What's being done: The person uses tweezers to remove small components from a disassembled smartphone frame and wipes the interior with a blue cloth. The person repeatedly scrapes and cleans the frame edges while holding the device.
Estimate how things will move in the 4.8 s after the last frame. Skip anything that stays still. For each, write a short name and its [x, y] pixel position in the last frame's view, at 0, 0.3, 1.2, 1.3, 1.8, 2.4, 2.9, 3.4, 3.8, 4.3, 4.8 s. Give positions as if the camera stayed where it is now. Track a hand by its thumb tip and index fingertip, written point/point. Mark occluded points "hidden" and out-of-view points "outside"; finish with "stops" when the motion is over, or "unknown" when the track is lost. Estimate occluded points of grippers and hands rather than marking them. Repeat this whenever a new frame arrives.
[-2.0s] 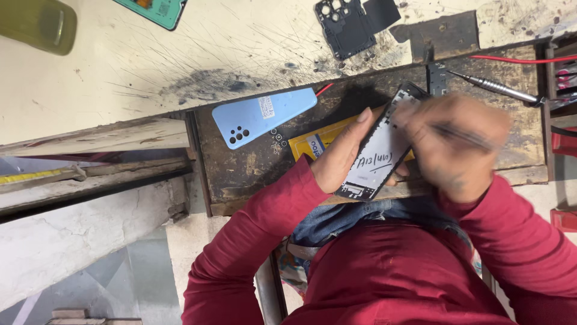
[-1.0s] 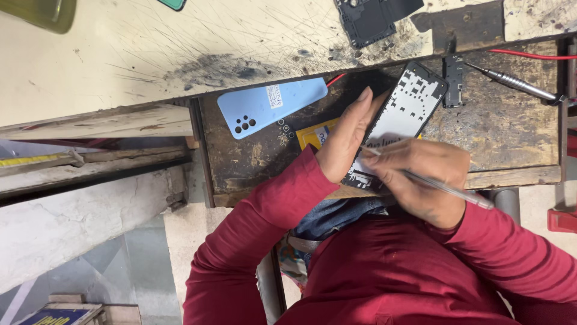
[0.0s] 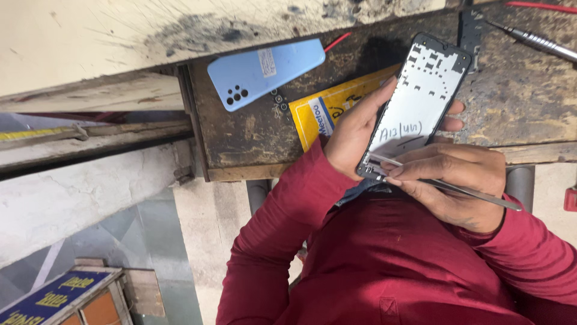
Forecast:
metal tweezers: [445, 183] [440, 195] [435, 195] [433, 195] [432, 187] [437, 183] [438, 184] [437, 186] [447, 177] [448, 175] [443, 178]
left hand: [389, 81]/[436, 89] [389, 83]/[433, 91] [386, 83]/[431, 91] [385, 82]/[428, 90] [379, 85]/[429, 96] [363, 76]/[430, 94] [359, 77]/[422, 96] [362, 78]/[424, 99] [362, 77]/[424, 97] [363, 76]/[426, 94] [365, 78]/[426, 91]
right hand: [400, 179]/[401, 172] [391, 193]/[392, 182] [385, 192]/[389, 184] [383, 192]/[388, 183] [383, 179]/[388, 171] [385, 172]/[391, 167] [387, 180]/[391, 171] [387, 175]/[390, 169] [392, 164]/[397, 161] [395, 160]/[400, 161] [387, 164]/[392, 160]

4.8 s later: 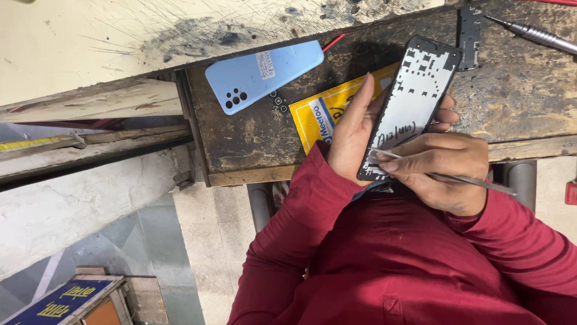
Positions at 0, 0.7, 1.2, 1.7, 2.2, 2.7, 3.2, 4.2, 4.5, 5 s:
metal tweezers: [445, 175] [449, 166] [434, 186] [436, 188] [436, 189] [444, 189] [445, 188] [431, 192] [432, 192] [477, 184]
left hand: [363, 78]/[425, 89] [366, 76]/[426, 92] [383, 86]/[428, 96] [386, 82]/[428, 94] [386, 82]/[429, 97] [383, 87]/[428, 99] [384, 87]/[427, 99] [380, 84]/[426, 98] stops
right hand: [388, 163]/[393, 159] [393, 156]/[397, 154] [384, 192]/[384, 184] [388, 192]/[387, 188] [387, 193]/[384, 188] [396, 193]/[391, 190] [395, 195]/[391, 190] [381, 194]/[377, 186] [379, 190]/[380, 182] [423, 186]/[424, 175]

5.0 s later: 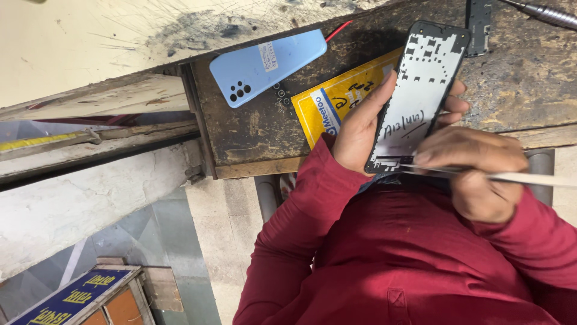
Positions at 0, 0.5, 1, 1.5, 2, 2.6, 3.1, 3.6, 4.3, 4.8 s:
black and silver smartphone frame: [417, 99] [405, 92] [397, 93] [393, 97] [370, 98] [404, 120] [365, 109] [372, 115] [379, 112] [375, 104]
metal tweezers: [487, 175] [427, 211] [424, 200] [439, 197] [487, 165] [445, 161] [491, 132] [441, 166] [432, 142] [472, 93]
left hand: [386, 75]/[438, 84] [362, 79]/[423, 65] [351, 83]/[415, 63] [346, 89]/[412, 69] [321, 102]/[394, 69] [370, 142]/[419, 74] [319, 130]/[385, 78] [331, 144]/[389, 78] [347, 130]/[394, 52] [327, 103]/[391, 47]
right hand: [430, 178]/[432, 166] [395, 183]/[391, 171] [391, 177]/[394, 175] [398, 176]/[404, 175] [444, 137]/[443, 137] [428, 129]/[436, 127] [458, 120]/[475, 110] [424, 150]/[423, 141] [432, 133]/[421, 123] [456, 99]/[451, 89]

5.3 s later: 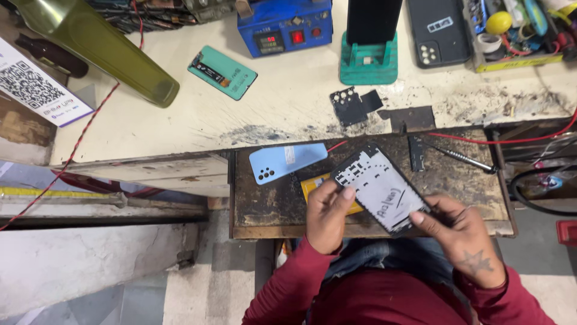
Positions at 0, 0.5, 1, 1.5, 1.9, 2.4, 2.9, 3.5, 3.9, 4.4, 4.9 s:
black and silver smartphone frame: [380, 190] [388, 196] [387, 198] [401, 211] [393, 198] [385, 192] stops
metal tweezers: hidden hidden hidden hidden [495, 208] [465, 211] [408, 207] [398, 213] [396, 213] stops
left hand: [352, 189]/[359, 177] [353, 194]/[360, 187] [355, 195]/[357, 200] [369, 206]/[372, 208] [366, 201]/[369, 200] [364, 198]/[360, 181] [360, 199]/[356, 186] [361, 203]/[360, 185] stops
right hand: [416, 219]/[411, 208] [429, 214]/[426, 204] [428, 214]/[423, 206] [441, 201]/[438, 185] [514, 190]/[480, 189] [419, 211]/[424, 204] [368, 199]/[372, 193] [363, 204]/[368, 199] [362, 206]/[367, 201] [366, 202]/[374, 198] [364, 204]/[370, 202]

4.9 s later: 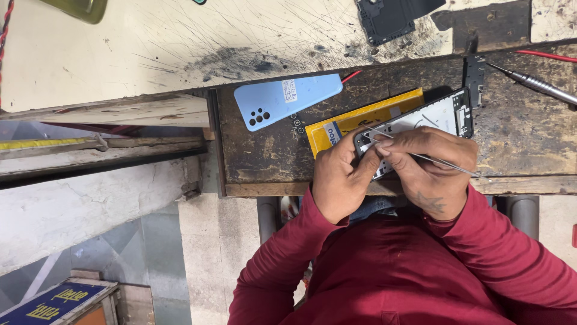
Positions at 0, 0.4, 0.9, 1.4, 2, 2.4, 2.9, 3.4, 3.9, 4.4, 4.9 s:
black and silver smartphone frame: [415, 133] [415, 132] [410, 133] [409, 134] [406, 137] [399, 135] [396, 136] [394, 131] [394, 130] [394, 125] [399, 123]
metal tweezers: [422, 154] [436, 156] [475, 131] [504, 118] [523, 111] [485, 125] [517, 105] [515, 119] [519, 142] [535, 144] [521, 138]
left hand: [383, 147]/[380, 125] [384, 148]/[378, 127] [383, 145]/[378, 124] [381, 147]/[377, 126] [377, 151]/[373, 129] [371, 147]/[368, 127] [368, 147]/[365, 126] [367, 146]/[363, 125] [366, 146]/[362, 127] [365, 145]/[360, 124] [379, 156]/[359, 117]
right hand: [383, 147]/[392, 145] [387, 145]/[397, 142] [420, 120]/[430, 124] [452, 106]/[458, 110] [464, 98]/[470, 100] [431, 111]/[434, 115] [466, 93]/[472, 97] [471, 106]/[474, 110] [475, 129]/[475, 128] [480, 134]/[487, 127] [467, 134]/[477, 134]

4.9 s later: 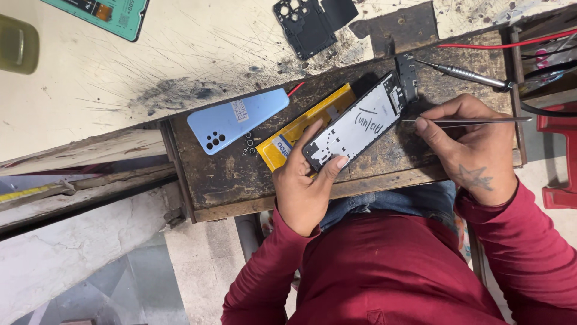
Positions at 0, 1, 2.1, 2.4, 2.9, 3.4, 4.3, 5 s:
black and silver smartphone frame: [355, 124] [359, 125] [367, 123] stops
metal tweezers: [467, 121] [473, 105] [418, 133] [405, 148] [407, 143] [427, 131] [428, 144] [420, 150]
left hand: [342, 158]/[317, 123] [345, 152]/[328, 131] [349, 151]/[332, 129] [349, 149]/[332, 127] stops
right hand: [419, 124]/[429, 123] [426, 112]/[430, 110] [381, 151]/[382, 150] [367, 164]/[373, 162] [369, 161]/[372, 159] [388, 147]/[388, 147] [386, 151]/[392, 149] [378, 156]/[385, 155]

